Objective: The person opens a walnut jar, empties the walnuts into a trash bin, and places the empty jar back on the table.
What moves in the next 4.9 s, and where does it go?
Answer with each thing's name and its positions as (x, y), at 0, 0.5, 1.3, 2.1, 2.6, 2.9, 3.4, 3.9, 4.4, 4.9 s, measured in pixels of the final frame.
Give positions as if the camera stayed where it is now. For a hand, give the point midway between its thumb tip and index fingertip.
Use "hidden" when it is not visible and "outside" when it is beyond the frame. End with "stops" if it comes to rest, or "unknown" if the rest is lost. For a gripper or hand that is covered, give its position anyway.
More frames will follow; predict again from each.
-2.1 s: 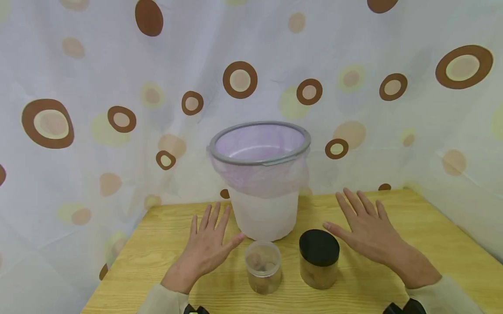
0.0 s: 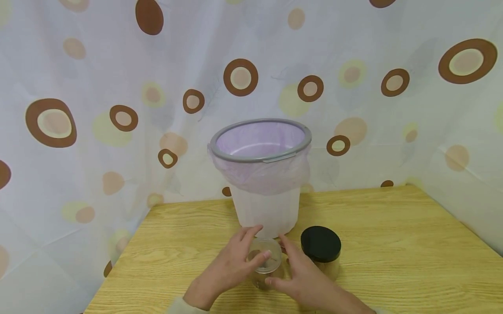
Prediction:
small clear plastic jar: (266, 269) (269, 268) (271, 263) (269, 254) (265, 250) (262, 248) (261, 247) stops
clear plastic lid: (265, 255) (267, 253) (266, 251) (261, 247) (256, 245) (252, 244) (250, 242) stops
walnuts: (265, 276) (268, 271) (266, 260) (260, 252) (256, 250) (254, 247) (251, 245) stops
left hand: (271, 235) (278, 242) (278, 245) (275, 242) (270, 240) (266, 236) (263, 231) (268, 233) (268, 232) (264, 228)
right hand: (275, 248) (272, 254) (267, 251) (267, 243) (263, 243) stops

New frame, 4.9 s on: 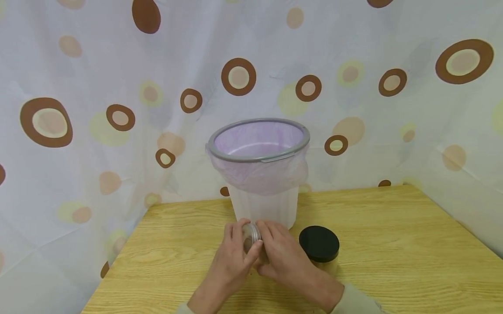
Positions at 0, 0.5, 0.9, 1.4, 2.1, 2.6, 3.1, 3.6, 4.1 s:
walnuts: (251, 243) (253, 249) (254, 248) (257, 245) (256, 245) (256, 245) (256, 246) (261, 251) (257, 246)
left hand: (262, 228) (264, 240) (262, 236) (263, 235) (265, 241) (264, 238) (266, 238) (257, 229) (262, 243)

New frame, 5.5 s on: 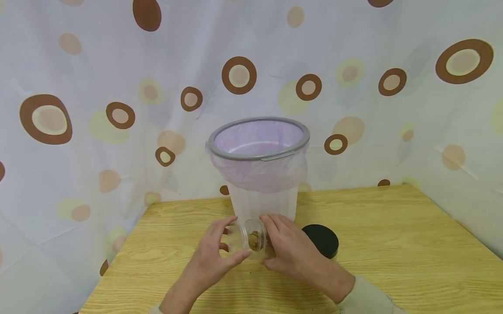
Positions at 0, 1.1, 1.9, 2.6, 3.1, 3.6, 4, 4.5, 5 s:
small clear plastic jar: (259, 240) (266, 224) (275, 213) (277, 210) (280, 206) (284, 197) (288, 190) (294, 176) (300, 153)
clear plastic lid: (238, 240) (220, 260) (217, 267) stops
walnuts: (255, 241) (261, 224) (271, 213) (273, 210) (276, 206) (280, 198) (283, 193) (288, 178) (293, 157)
left hand: (251, 231) (233, 250) (233, 233) (224, 169) (229, 140) (237, 135) stops
right hand: (267, 236) (273, 220) (283, 209) (285, 207) (288, 204) (291, 196) (294, 191) (298, 176) (304, 155)

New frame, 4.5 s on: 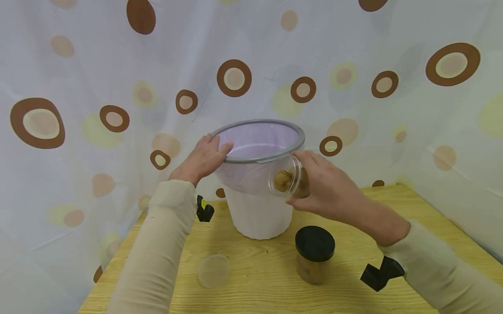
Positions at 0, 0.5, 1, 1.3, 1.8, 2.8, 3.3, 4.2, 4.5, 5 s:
small clear plastic jar: (289, 178) (296, 155) (303, 130) (301, 123) (299, 120) (292, 117) (289, 118) (288, 119) (285, 120) (284, 121)
walnuts: (284, 181) (289, 159) (297, 135) (297, 129) (296, 126) (291, 124) (287, 128) hidden hidden hidden
right hand: (294, 178) (299, 158) (308, 135) (306, 127) (304, 122) (299, 121) (299, 121) (297, 122) (291, 115) (289, 117)

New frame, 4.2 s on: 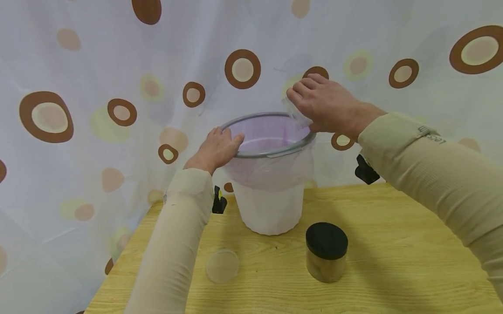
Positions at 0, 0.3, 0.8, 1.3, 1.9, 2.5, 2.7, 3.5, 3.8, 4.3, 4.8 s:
right hand: (309, 114) (303, 107) (301, 108) (300, 106) (298, 110) (298, 105) (303, 105) (309, 108) (310, 112) (313, 113) (313, 116)

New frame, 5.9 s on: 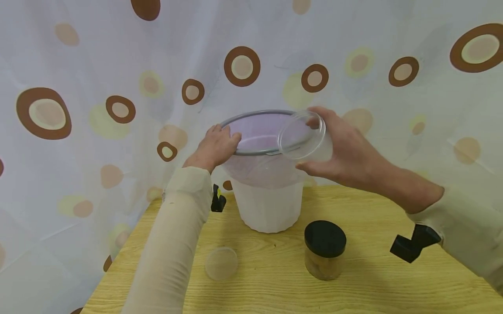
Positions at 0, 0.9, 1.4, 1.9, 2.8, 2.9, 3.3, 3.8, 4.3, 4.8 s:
small clear plastic jar: (306, 139) (275, 201) (255, 224) (252, 240) (255, 249) (255, 250) (258, 250) stops
right hand: (307, 142) (277, 200) (259, 219) (258, 230) (260, 242) (260, 242) (261, 243) (263, 237) (266, 229) (275, 221)

